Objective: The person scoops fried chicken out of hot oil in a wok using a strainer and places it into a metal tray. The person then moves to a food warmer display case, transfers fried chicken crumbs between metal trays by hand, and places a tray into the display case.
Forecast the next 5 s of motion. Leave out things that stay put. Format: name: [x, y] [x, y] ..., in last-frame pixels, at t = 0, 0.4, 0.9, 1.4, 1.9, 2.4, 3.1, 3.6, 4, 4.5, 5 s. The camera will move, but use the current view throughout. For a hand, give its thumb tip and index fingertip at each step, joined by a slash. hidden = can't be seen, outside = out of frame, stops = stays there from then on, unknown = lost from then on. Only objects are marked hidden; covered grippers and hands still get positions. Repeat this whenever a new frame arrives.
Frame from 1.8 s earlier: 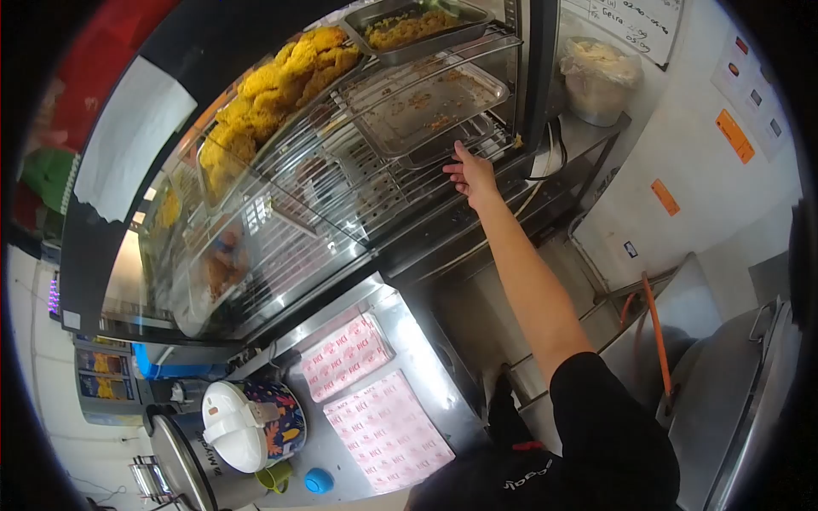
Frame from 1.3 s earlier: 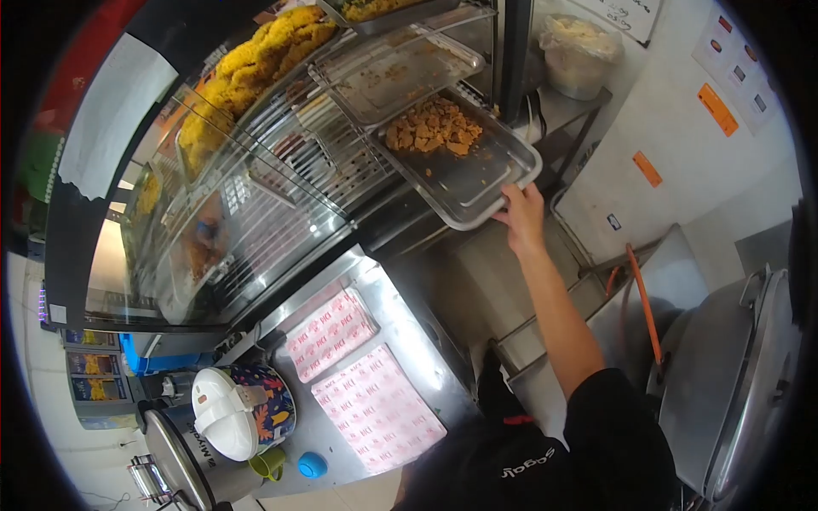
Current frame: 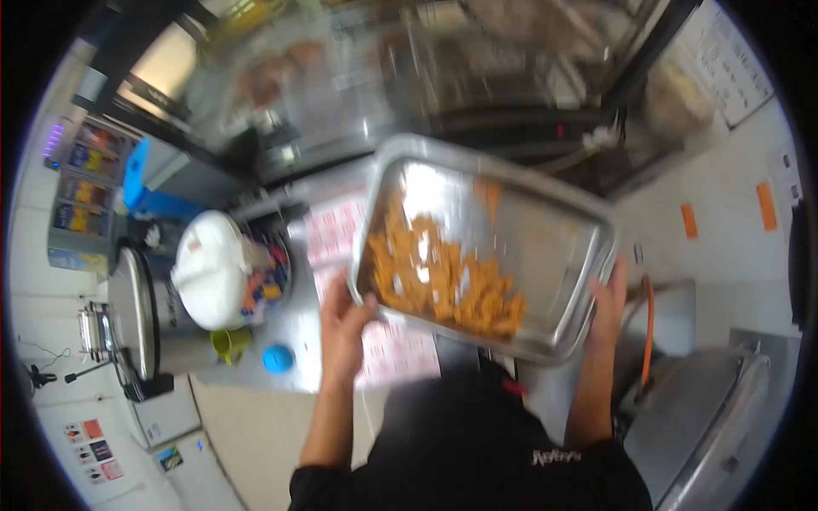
large deep steel tray: [483, 249] [476, 274] [326, 309] [163, 267] [119, 246] [120, 219] [121, 224] [120, 226] [123, 226] [156, 253] [184, 331]
left hand: [374, 301]/[360, 267] [374, 290]/[372, 264] [218, 314]/[233, 286] [219, 389]/[216, 377] [192, 368]/[183, 349] [197, 347]/[188, 317] [197, 344]/[187, 316] [197, 345]/[186, 317] [197, 346]/[185, 318] [181, 342]/[177, 324] [160, 359]/[163, 332]
right hand: [596, 278]/[604, 247] [577, 286]/[565, 276] [466, 328]/[446, 293] [186, 296]/[191, 280] [128, 257]/[136, 257] [130, 234]/[140, 232] [131, 237]/[138, 237] [130, 244]/[140, 239] [135, 242]/[142, 242] [174, 279]/[183, 254] [261, 367]/[269, 331]

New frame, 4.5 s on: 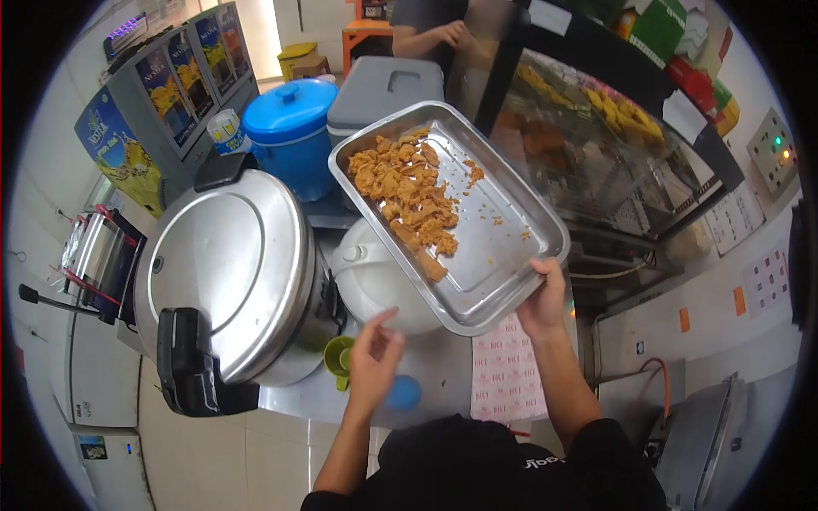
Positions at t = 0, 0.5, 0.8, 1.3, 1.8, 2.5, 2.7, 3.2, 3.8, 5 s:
large deep steel tray: [447, 215] [485, 318] [502, 330] [507, 326] [550, 325] [618, 360] [632, 339] [636, 295] [632, 320] [637, 333]
left hand: [401, 337]/[396, 313] [423, 351]/[404, 316] [431, 355]/[399, 317] [479, 333]/[471, 317] [560, 162]/[559, 115] [622, 262]/[634, 232] [634, 241]/[625, 204] [605, 208]/[595, 175] [570, 192]/[567, 177] [525, 154]/[505, 134]
right hand: [538, 258]/[517, 238] [584, 353]/[560, 333] [593, 363]/[572, 342] [592, 358]/[572, 342] [600, 370]/[590, 355] [614, 403]/[610, 397] [633, 383]/[629, 374] [643, 334]/[635, 328] [637, 356]/[631, 352] [643, 368]/[638, 362]

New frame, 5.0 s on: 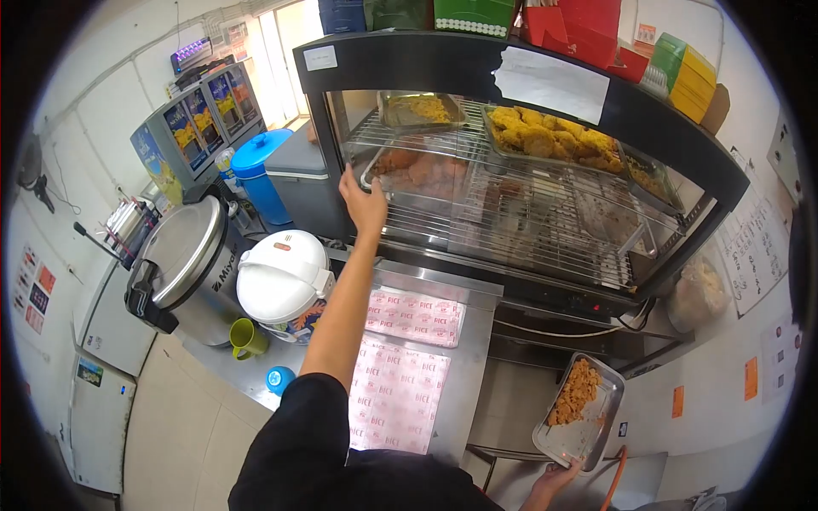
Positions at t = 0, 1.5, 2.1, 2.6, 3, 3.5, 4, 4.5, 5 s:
large deep steel tray: [580, 411] [569, 415] [563, 416] [489, 398] [441, 377] [443, 387] [514, 394] [517, 404] [523, 415]
small steel tray with yellow crumbs: [422, 110] [421, 110] [372, 270] [405, 378] [412, 383] [411, 385] [391, 364] [349, 221] [408, 117]
sliding glass door panel: [412, 172] [535, 202] stops
left hand: [374, 181]/[347, 165] [396, 118]/[398, 129] [315, 304]/[310, 306] [360, 396]/[352, 399] [370, 406]/[367, 411] [372, 402]/[371, 399] [351, 375]/[348, 374] [286, 236]/[296, 222] [375, 123]/[375, 128]
right hand: [575, 459]/[576, 450] [559, 474]/[564, 459] [563, 478]/[567, 463] [527, 442]/[527, 438] [468, 413]/[481, 401] [479, 435]/[488, 428] [530, 460]/[541, 455] [531, 459]/[542, 450] [536, 468]/[549, 461]

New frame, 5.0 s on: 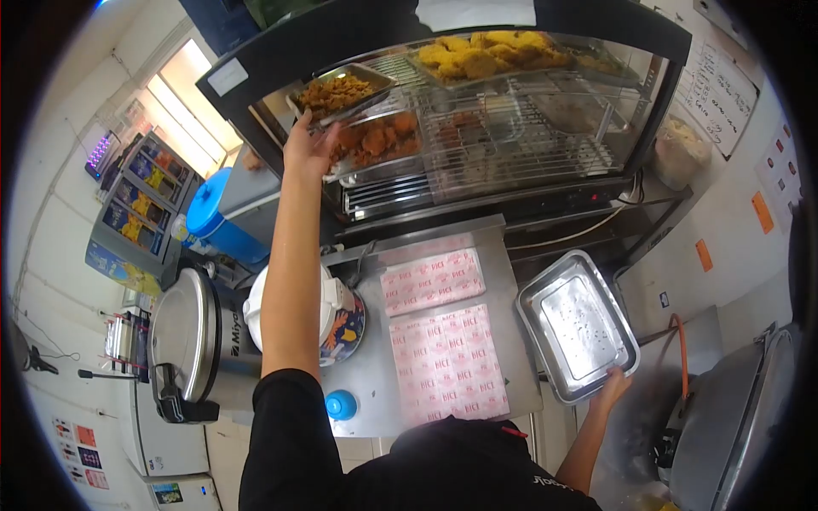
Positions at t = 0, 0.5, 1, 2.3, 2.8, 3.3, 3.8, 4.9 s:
large deep steel tray: [578, 326] [571, 324] [566, 318] [591, 321] [591, 316] [589, 314] [605, 301] [560, 354]
small steel tray with yellow crumbs: [339, 95] [352, 85] [358, 75] stops
sliding glass door panel: [498, 128] [498, 128] [498, 128] [452, 131] [456, 123] [405, 141] [416, 127] [416, 127]
left hand: [310, 115]/[312, 120] [316, 115]/[312, 110] [318, 97]/[311, 97] [382, 163]/[381, 161] [432, 151]/[408, 194] [364, 169]/[355, 208] [451, 212]/[445, 212] [524, 355]/[527, 359]
right hand: [612, 370]/[620, 357] [606, 365]/[616, 349] [604, 354]/[616, 337] [629, 347]/[637, 332] [634, 337]/[645, 323] [630, 334]/[642, 321] [642, 332]/[647, 319] [588, 388]/[590, 376]

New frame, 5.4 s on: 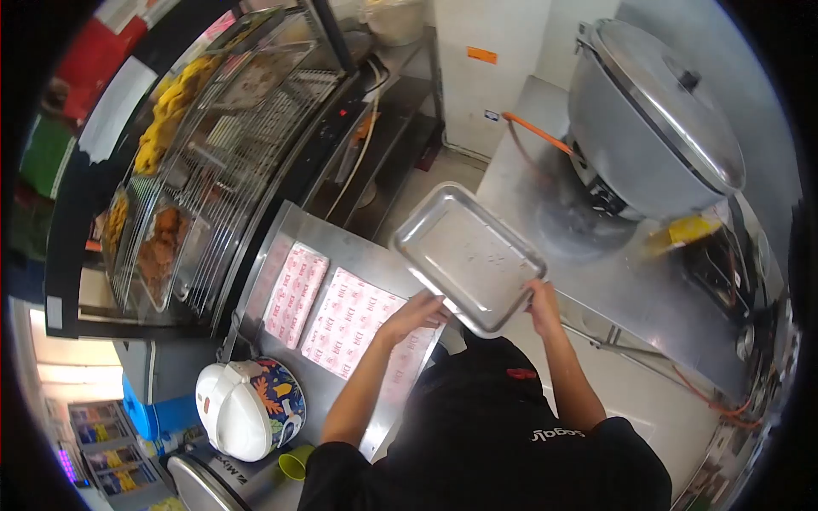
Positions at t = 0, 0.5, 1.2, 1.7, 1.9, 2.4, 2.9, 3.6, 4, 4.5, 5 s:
large deep steel tray: [468, 259] [527, 220] [527, 220] [527, 220] [527, 220] [527, 220] [527, 220] [576, 239] [574, 239] [687, 345] [712, 341]
shallow steel tray with crumb residue: [262, 77] [262, 77] [262, 77] [262, 77] [262, 77] [276, 77] [397, 144] [658, 358] [692, 364] [715, 347] [715, 347]
sliding glass door panel: [256, 109] [256, 109] [231, 124] [197, 166] [197, 166] [197, 166] hidden hidden hidden hidden hidden
left hand: [441, 299]/[447, 297] [356, 123]/[352, 106] [283, 122]/[280, 91] [269, 136]/[253, 118] [287, 129]/[277, 115] [325, 251]/[313, 241] [383, 281]/[377, 272] [563, 266]/[553, 267] [562, 256]/[559, 256] [667, 349]/[666, 344] [703, 336]/[695, 324]
right hand: [530, 281]/[525, 278] [615, 246]/[628, 238] [370, 91]/[366, 86] [286, 105]/[283, 97] [275, 112]/[274, 108] [294, 76]/[292, 85] [451, 172]/[445, 179] [658, 415]/[654, 409] [690, 404]/[687, 400] [707, 409]/[704, 401] [629, 498]/[625, 498]

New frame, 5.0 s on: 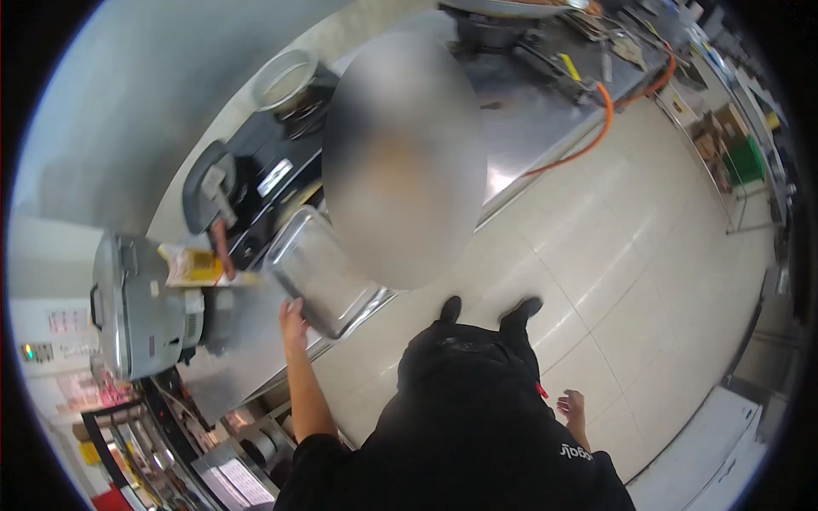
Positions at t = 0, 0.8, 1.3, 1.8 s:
large deep steel tray: [322, 273] [552, 150] hidden hidden
left hand: [297, 301]/[291, 298] [647, 171]/[642, 163] [647, 148]/[631, 156] [642, 139]/[639, 145]
right hand: [566, 390]/[565, 390] [683, 224]/[680, 224] [689, 196]/[682, 203] [712, 192]/[709, 198]

